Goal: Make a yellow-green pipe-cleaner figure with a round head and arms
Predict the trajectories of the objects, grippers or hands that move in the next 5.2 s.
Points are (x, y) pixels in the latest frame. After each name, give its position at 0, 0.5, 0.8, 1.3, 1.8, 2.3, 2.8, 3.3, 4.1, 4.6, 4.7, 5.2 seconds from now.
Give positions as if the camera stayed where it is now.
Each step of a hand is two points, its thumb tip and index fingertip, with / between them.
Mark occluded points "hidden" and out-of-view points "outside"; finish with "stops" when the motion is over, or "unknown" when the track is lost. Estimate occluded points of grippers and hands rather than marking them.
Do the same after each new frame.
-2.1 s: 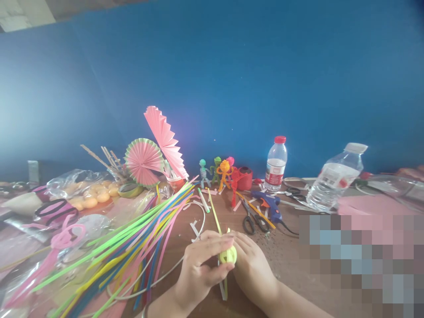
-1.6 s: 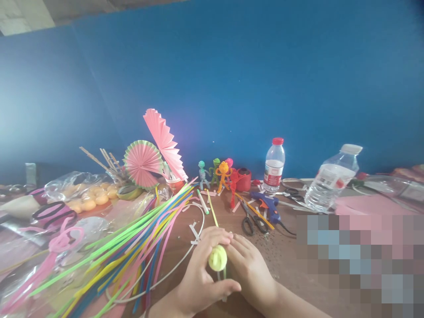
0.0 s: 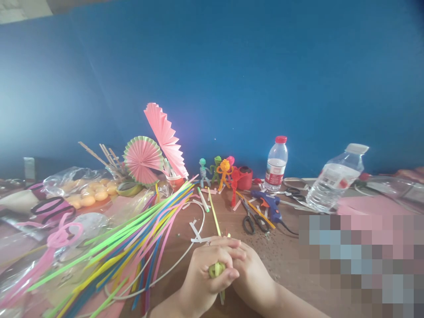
yellow-green pipe-cleaner figure with round head: (217, 269) (214, 242) (219, 235) (216, 242) (218, 236) (212, 230) (211, 228) (215, 220) (182, 203) (192, 215) (189, 215) (191, 212)
long yellow-green pipe cleaner: (218, 229) (218, 229) (218, 229) (218, 229) (218, 229) (218, 229) (218, 229) (218, 229) (223, 240) (227, 251) stops
left hand: (240, 271)/(235, 276) (217, 258)/(217, 225) (215, 237)/(217, 224) (213, 244)/(218, 230) (214, 247)/(219, 219) (209, 229)/(210, 217) (214, 230)/(213, 216) (222, 235)/(223, 235) (192, 216)/(193, 219) (204, 222)/(208, 222) (201, 220)/(203, 222) (197, 227)/(197, 231)
right hand: (220, 258)/(214, 260) (228, 250)/(221, 253) (231, 244)/(228, 256) (228, 249)/(224, 258) (230, 246)/(225, 256) (233, 241)/(225, 242) (232, 234)/(227, 236) (228, 240)/(226, 246) (230, 248)/(229, 255) (219, 254)/(218, 246) (222, 248)/(222, 260) (242, 244)/(233, 242)

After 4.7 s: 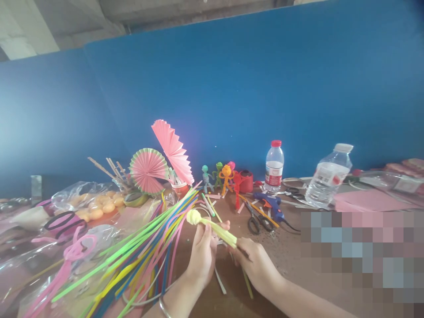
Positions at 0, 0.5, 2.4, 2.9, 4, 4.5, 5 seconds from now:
yellow-green pipe-cleaner figure with round head: (198, 219) (200, 215) (207, 225) (198, 225) (165, 235) (170, 233) (154, 243)
long yellow-green pipe cleaner: (237, 251) (235, 249) (289, 179) (261, 216) (200, 242) (202, 241) (184, 243)
left hand: (210, 223)/(212, 224) (207, 229)/(208, 233) (215, 237)/(216, 240) (210, 236)/(209, 231) (199, 233)/(194, 238) (200, 233)/(196, 239) (185, 231)/(188, 232)
right hand: (232, 247)/(233, 260) (250, 241)/(242, 241) (303, 222)/(302, 208) (268, 223)/(260, 220) (281, 219)/(281, 204) (254, 234)/(250, 236) unknown

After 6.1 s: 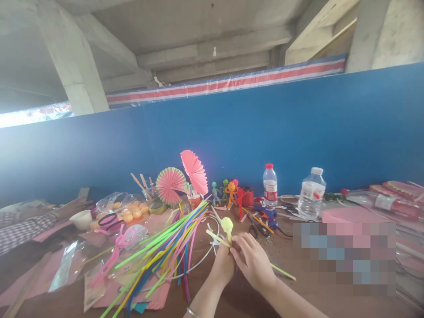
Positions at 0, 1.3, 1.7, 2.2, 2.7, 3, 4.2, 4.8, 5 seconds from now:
yellow-green pipe-cleaner figure with round head: (227, 227) (227, 225) (230, 226) (234, 226) (239, 226) (239, 226) (240, 228) (236, 227) (235, 226)
long yellow-green pipe cleaner: (248, 254) (250, 240) (255, 243) stops
left hand: (242, 245)/(246, 242) (231, 235)/(232, 241) (231, 234)/(232, 238) (233, 234)/(232, 236) (237, 237)/(237, 239) (238, 237)/(238, 238) (234, 235)/(235, 243) (232, 233)/(232, 241) (234, 234)/(234, 238)
right hand: (235, 249)/(233, 245) (245, 239)/(240, 240) (244, 239)/(239, 239) (244, 238)/(240, 240) (242, 239)/(239, 241) (242, 241)/(239, 243) (243, 241)/(239, 243) (243, 239)/(240, 240) (243, 239)/(240, 240)

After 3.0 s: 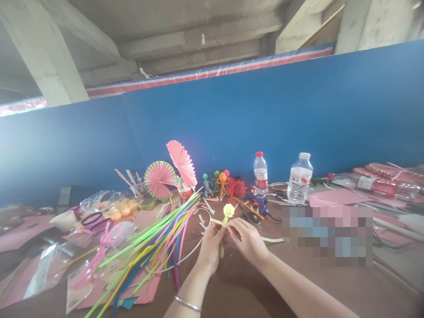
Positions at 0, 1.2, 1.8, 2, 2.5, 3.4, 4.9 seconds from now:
yellow-green pipe-cleaner figure with round head: (228, 215) (228, 217) (224, 216) (224, 215) (223, 218) (209, 216) (186, 215)
long yellow-green pipe cleaner: (245, 232) (245, 231) (245, 231) (245, 231) (245, 232) (237, 220) (210, 205)
black-handled scissors: (248, 214) (248, 214) (248, 214) (248, 214) (248, 214) (248, 214) (231, 237)
left hand: (226, 226)/(227, 227) (223, 224)/(224, 232) (220, 222)/(221, 230) (222, 223)/(223, 227) (223, 225)/(223, 226) (213, 220)/(212, 226) (192, 219)/(195, 224)
right hand: (231, 229)/(228, 231) (232, 229)/(228, 231) (232, 227)/(229, 229) (232, 227)/(229, 228) (232, 227)/(230, 230) (237, 220)/(234, 222) (229, 245)/(234, 242)

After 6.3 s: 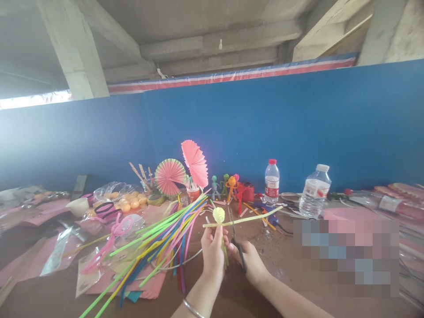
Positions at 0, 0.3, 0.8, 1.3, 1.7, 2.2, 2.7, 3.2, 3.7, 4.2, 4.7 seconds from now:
yellow-green pipe-cleaner figure with round head: (219, 218) (217, 218) (217, 218) (215, 219) (218, 219) (217, 219) (216, 218) (210, 217) (208, 217) (210, 216) (213, 216)
long yellow-green pipe cleaner: (244, 220) (246, 220) (234, 219) (230, 217) (232, 221) (233, 221) (237, 235) (237, 235) (237, 235) (236, 236) (224, 216)
black-handled scissors: (236, 242) (236, 242) (236, 242) (235, 242) (237, 241) (236, 242) (242, 236) (259, 224) (271, 244) (275, 239) (275, 239)
left hand: (221, 224)/(223, 232) (220, 224)/(222, 231) (219, 224)/(222, 231) (218, 224)/(222, 231) (220, 224)/(223, 233) (219, 223)/(223, 232) (218, 224)/(220, 231) (214, 222)/(215, 230) (212, 222)/(212, 230) (213, 222)/(214, 231) (216, 221)/(216, 226)
right hand: (229, 243)/(234, 261) (227, 243)/(235, 259) (227, 243)/(233, 259) (227, 244)/(234, 258) (235, 244)/(239, 261) (232, 244)/(240, 260) (233, 238)/(235, 245) (254, 230)/(265, 217) (273, 242)/(274, 232) (232, 241)/(230, 245) (221, 222)/(221, 222)

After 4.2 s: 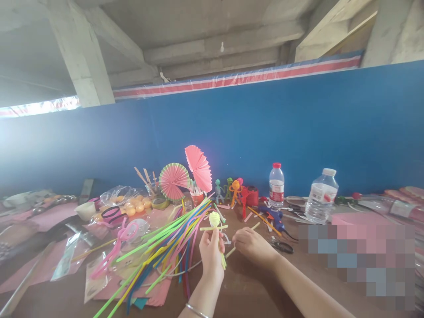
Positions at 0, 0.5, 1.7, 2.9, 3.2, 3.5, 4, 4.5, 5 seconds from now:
yellow-green pipe-cleaner figure with round head: (215, 222) (217, 222) (217, 223) (226, 236) (225, 240) (226, 241) (225, 240) (218, 224) (211, 223)
long yellow-green pipe cleaner: (240, 242) (229, 222) (234, 216) (271, 235) (267, 227) (267, 230) (266, 231) (259, 236) (250, 238)
left hand: (217, 228)/(219, 237) (220, 227)/(221, 232) (219, 228)/(220, 234) (227, 239)/(231, 239) (227, 239)/(231, 242) (229, 239)/(231, 239) (227, 239)/(230, 236) (216, 228)/(218, 230) (214, 227)/(215, 232)
right hand: (237, 246)/(235, 251) (225, 228)/(225, 227) (235, 216)/(231, 220) (240, 232)/(237, 237) (237, 233)/(236, 239) (236, 232)/(237, 238) (235, 232)/(234, 237) (227, 232)/(223, 235) (225, 234)/(220, 237)

